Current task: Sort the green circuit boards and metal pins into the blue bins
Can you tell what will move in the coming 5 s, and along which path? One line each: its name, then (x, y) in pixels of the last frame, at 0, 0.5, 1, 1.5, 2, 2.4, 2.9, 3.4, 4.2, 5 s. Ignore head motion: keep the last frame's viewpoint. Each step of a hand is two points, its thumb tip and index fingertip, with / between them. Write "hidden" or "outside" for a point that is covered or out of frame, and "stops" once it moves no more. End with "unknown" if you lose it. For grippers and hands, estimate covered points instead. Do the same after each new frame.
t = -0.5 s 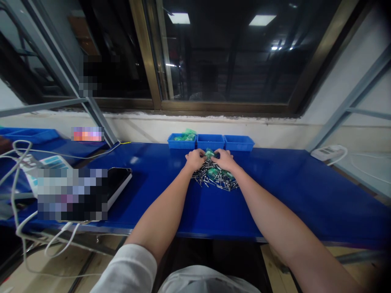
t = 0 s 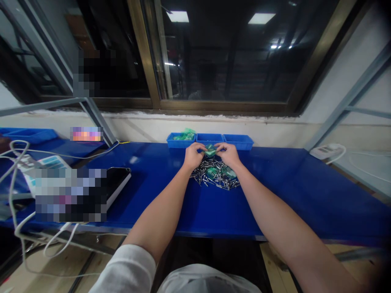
green circuit board in plastic bag: (210, 151) (210, 147) (185, 139) (183, 136) (180, 138) (180, 138) hidden hidden hidden hidden
pile of metal pins: (216, 173) (216, 173) (216, 173) (216, 173) (216, 173) (212, 171) (209, 164) (208, 165) stops
left hand: (203, 152)/(207, 151) (208, 151)/(206, 144) (186, 142)/(187, 140) (180, 138)/(172, 130) (186, 185)/(182, 159) (205, 184)/(200, 158) (208, 175)/(201, 155) (205, 147)/(200, 145) (211, 161)/(205, 154) (201, 158)/(206, 157)
right hand: (215, 152)/(217, 153) (214, 150)/(216, 148) (218, 150)/(219, 149) (219, 149)/(221, 148) (224, 174)/(228, 155) (213, 188)/(218, 159) (209, 175)/(213, 152) (215, 151)/(218, 147) (214, 157)/(218, 153) (208, 162)/(206, 162)

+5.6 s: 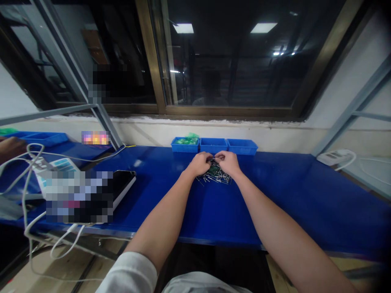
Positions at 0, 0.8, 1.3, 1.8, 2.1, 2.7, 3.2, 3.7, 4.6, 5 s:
metal pin: (214, 158) (220, 155) (224, 154) (231, 156) hidden hidden hidden hidden hidden hidden
left hand: (208, 162)/(214, 158) (207, 154)/(208, 151) (202, 156)/(204, 154) (198, 148)/(196, 156) (203, 152)/(200, 159) (208, 161)/(208, 161) (212, 164)/(215, 162) (214, 161)/(215, 160) (211, 162)/(213, 162) (211, 164)/(211, 164)
right hand: (217, 159)/(214, 158) (223, 152)/(223, 155) (228, 147)/(226, 153) (240, 144)/(236, 153) (240, 144)/(237, 145) (214, 164)/(214, 163) (216, 165)/(214, 166) (216, 162)/(214, 163) (211, 159)/(215, 158) (212, 157)/(216, 158)

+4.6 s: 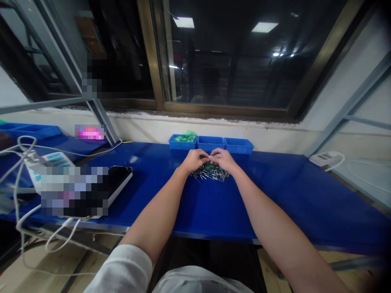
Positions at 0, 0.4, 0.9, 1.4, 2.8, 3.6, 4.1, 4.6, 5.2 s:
left hand: (208, 160)/(210, 160) (208, 162)/(208, 162) (206, 159)/(207, 152) (203, 158)/(204, 153) (203, 155)/(205, 156) (205, 153)/(205, 155) (199, 153)/(202, 148) (199, 155)/(201, 151) (202, 160)/(204, 158)
right hand: (208, 157)/(212, 156) (209, 155)/(212, 156) (216, 152)/(216, 154) (230, 150)/(232, 142) (210, 160)/(209, 151) (215, 152)/(216, 154) (227, 149)/(233, 141) (217, 157)/(217, 153) (211, 160)/(210, 160)

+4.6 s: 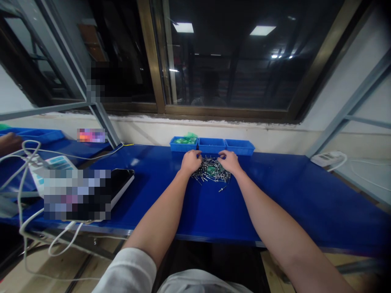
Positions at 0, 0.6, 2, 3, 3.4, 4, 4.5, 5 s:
left hand: (200, 156)/(202, 152) (203, 161)/(205, 160) (210, 161)/(211, 154) (203, 159)/(203, 157) (203, 160)/(203, 159) (211, 160)/(210, 164) (211, 160)/(210, 161) (204, 158)/(204, 154)
right hand: (218, 158)/(218, 154) (212, 162)/(211, 162) (214, 157)/(213, 159) (216, 160)/(215, 159) (214, 164)/(213, 165) (211, 155)/(212, 156) (215, 156)/(214, 158) (230, 149)/(232, 143)

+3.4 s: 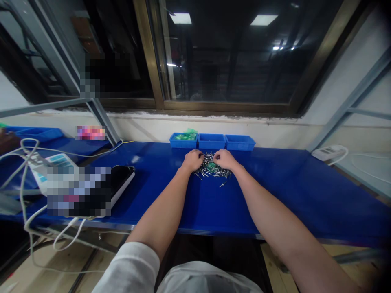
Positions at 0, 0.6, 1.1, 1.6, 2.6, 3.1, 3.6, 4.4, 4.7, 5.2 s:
metal pin: hidden hidden hidden hidden hidden (209, 154) (210, 152) (220, 146) hidden hidden
left hand: (203, 156)/(203, 155) (211, 156)/(210, 160) (211, 156)/(211, 157) (204, 153)/(204, 150) (209, 158)/(209, 158) (209, 157)/(211, 155) (205, 153)/(207, 157) (204, 151)/(207, 150) (204, 154)/(206, 151) (208, 158)/(208, 157)
right hand: (214, 160)/(214, 161) (211, 151)/(212, 152) (215, 152)/(214, 154) (230, 145)/(232, 138) (210, 159)/(208, 159) (211, 154)/(208, 154) (211, 152)/(212, 152) (224, 144)/(222, 147) (225, 147)/(230, 137) (210, 159)/(210, 159)

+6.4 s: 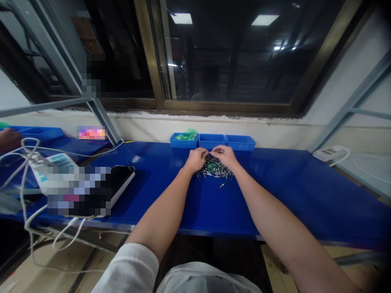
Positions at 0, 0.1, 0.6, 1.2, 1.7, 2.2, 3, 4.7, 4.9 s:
metal pin: (210, 153) (210, 153) (221, 144) hidden hidden hidden hidden hidden hidden
right hand: (211, 153)/(212, 152) (211, 153)/(212, 153) (224, 143)/(224, 142) (214, 154)/(213, 148) (210, 159)/(209, 159) (211, 158)/(211, 160) (215, 150)/(213, 152) (218, 153)/(220, 145) (210, 159)/(211, 157)

